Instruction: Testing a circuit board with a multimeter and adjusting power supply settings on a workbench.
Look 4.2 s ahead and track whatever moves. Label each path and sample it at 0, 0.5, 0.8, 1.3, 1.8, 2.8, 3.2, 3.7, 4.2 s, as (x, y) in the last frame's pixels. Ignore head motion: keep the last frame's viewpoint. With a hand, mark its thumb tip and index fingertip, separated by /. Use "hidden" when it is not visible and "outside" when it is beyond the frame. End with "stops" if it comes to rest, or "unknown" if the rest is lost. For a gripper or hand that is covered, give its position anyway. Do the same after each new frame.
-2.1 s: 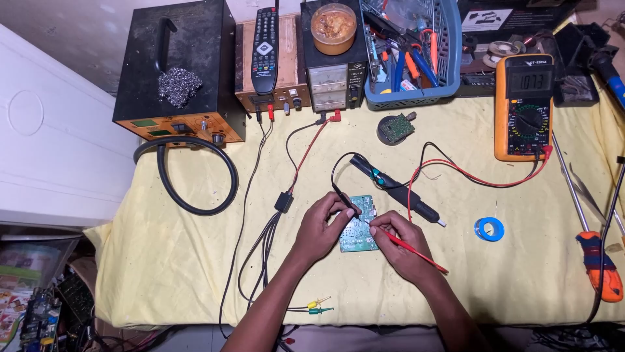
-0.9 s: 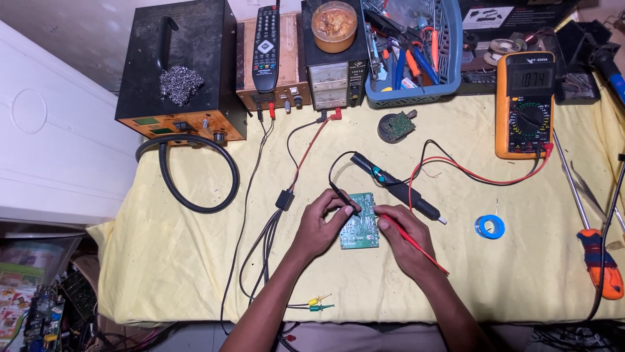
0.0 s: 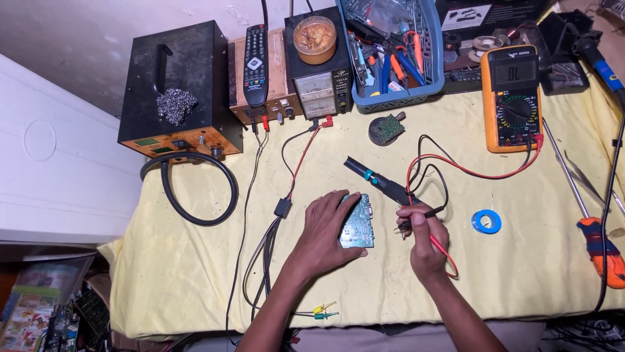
green circuit board: (356, 222) (311, 192) (309, 194) (305, 194) (306, 196) (310, 195) (313, 197) stops
left hand: (367, 254)/(360, 195) (280, 187)/(324, 176) (277, 189)/(323, 177) (271, 189)/(322, 179) (273, 190)/(325, 182) (281, 191)/(333, 181) stops
right hand: (420, 214)/(400, 217) (420, 213)/(397, 219) (408, 210)/(396, 207) (423, 210)/(403, 218) (421, 208)/(401, 215) (415, 208)/(398, 217) stops

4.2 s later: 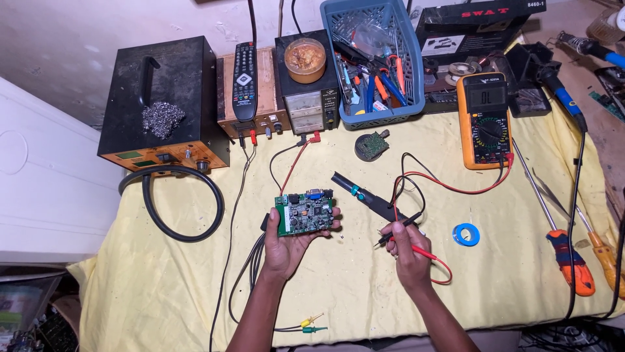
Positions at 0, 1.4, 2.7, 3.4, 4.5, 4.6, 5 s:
left hand: (274, 209)/(320, 194) (276, 208)/(325, 197) (310, 215)/(303, 201) (320, 223)/(297, 210) stops

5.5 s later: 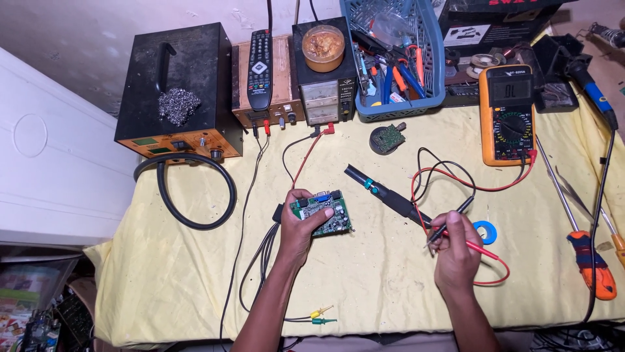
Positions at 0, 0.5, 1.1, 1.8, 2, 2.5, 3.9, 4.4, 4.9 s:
green circuit board: (323, 213) (324, 213) (328, 215) (326, 212) (324, 212) (332, 203) (314, 230) stops
red multimeter probe: (469, 244) (487, 243) (477, 248) stops
black multimeter probe: (447, 224) (481, 239) (480, 271) (489, 274) stops
black multi-lead cable with hook clips: (265, 250) (265, 250) (265, 250) (265, 250) (265, 250) (283, 300) (334, 292) stops
left hand: (331, 211)/(310, 199) (332, 211)/(311, 199) (334, 212)/(313, 198) (331, 209)/(312, 197) (331, 209)/(312, 197) (334, 196)/(319, 184) (309, 226)/(301, 213) stops
right hand: (455, 213)/(435, 225) (495, 232)/(474, 222) (474, 271)/(471, 241) outside outside/(288, 341) outside/(322, 335) (382, 243)/(378, 232) (354, 226)/(355, 230) (369, 200)/(366, 195)

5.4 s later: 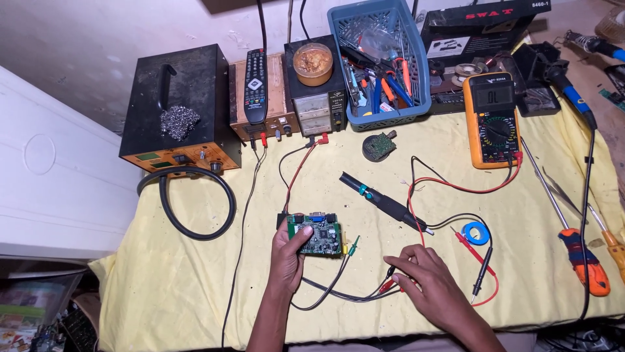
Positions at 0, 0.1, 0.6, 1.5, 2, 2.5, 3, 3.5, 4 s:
green circuit board: (315, 236) (314, 236) (328, 237) (327, 243) (327, 245) stops
black alligator clip lead: (391, 271) (392, 272) (393, 281) (364, 251) stops
left hand: (311, 227)/(305, 213) (310, 228)/(305, 214) (328, 241)/(315, 209) (328, 241)/(324, 216) (331, 244)/(328, 217) (334, 248)/(332, 220) stops
right hand: (397, 274)/(387, 259) (395, 277)/(390, 273) (396, 287)/(391, 273) (366, 257)/(362, 253) (367, 259)/(363, 261) stops

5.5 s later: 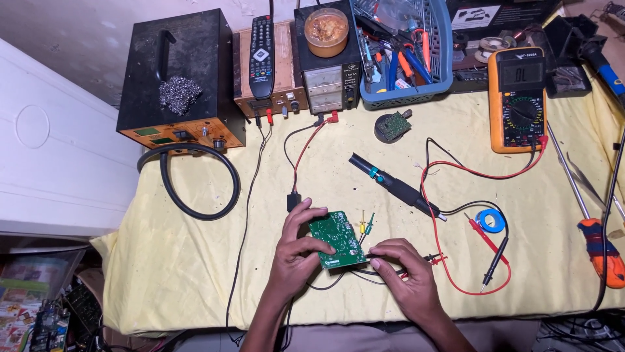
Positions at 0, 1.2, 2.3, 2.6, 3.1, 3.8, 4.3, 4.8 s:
green circuit board: (337, 241) (343, 233) (345, 213) (347, 213) (347, 213) (343, 212) (338, 211) (327, 209)
black alligator clip lead: (374, 257) (369, 263) (354, 251) (354, 250) (354, 250) (354, 247) (345, 250) (336, 248)
left hand: (320, 250)/(333, 254) (327, 238)/(339, 245) (329, 219)/(329, 195) (328, 218)/(331, 195) (328, 216)/(331, 194) (326, 216)/(326, 195) (313, 212)/(319, 195) (294, 212)/(309, 195)
right hand: (374, 261)/(371, 252) (367, 257)/(371, 268) (357, 251)/(349, 258) (356, 250)/(351, 257) (355, 248)/(352, 259) (356, 253)/(351, 242) (424, 239)/(415, 232) (385, 244)/(377, 242)

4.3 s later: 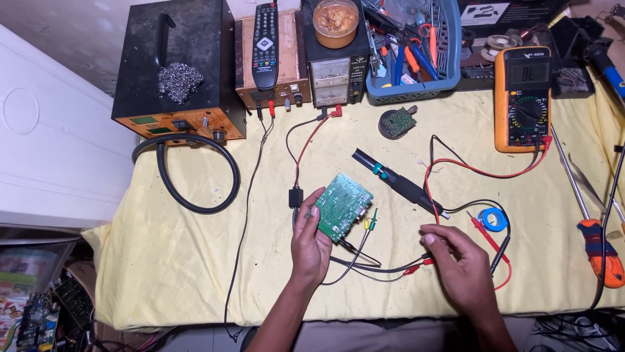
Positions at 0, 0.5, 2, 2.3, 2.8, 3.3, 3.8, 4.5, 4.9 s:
green circuit board: (341, 206) (329, 204) (339, 206) (343, 206) (354, 213) stops
red alligator clip lead: (411, 270) hidden (414, 275) (416, 288) (379, 272) (356, 249) stops
left hand: (315, 208)/(322, 190) (296, 207)/(311, 190) (317, 212)/(324, 192) (324, 216)/(329, 192) (338, 218)/(344, 195) (342, 220)/(347, 197) stops
right hand: (428, 237)/(419, 230) (388, 241)/(380, 238) (409, 278)/(404, 277) (411, 291)/(410, 292) (376, 278)/(370, 267) (355, 252)/(354, 247) (353, 251)/(350, 247) stops

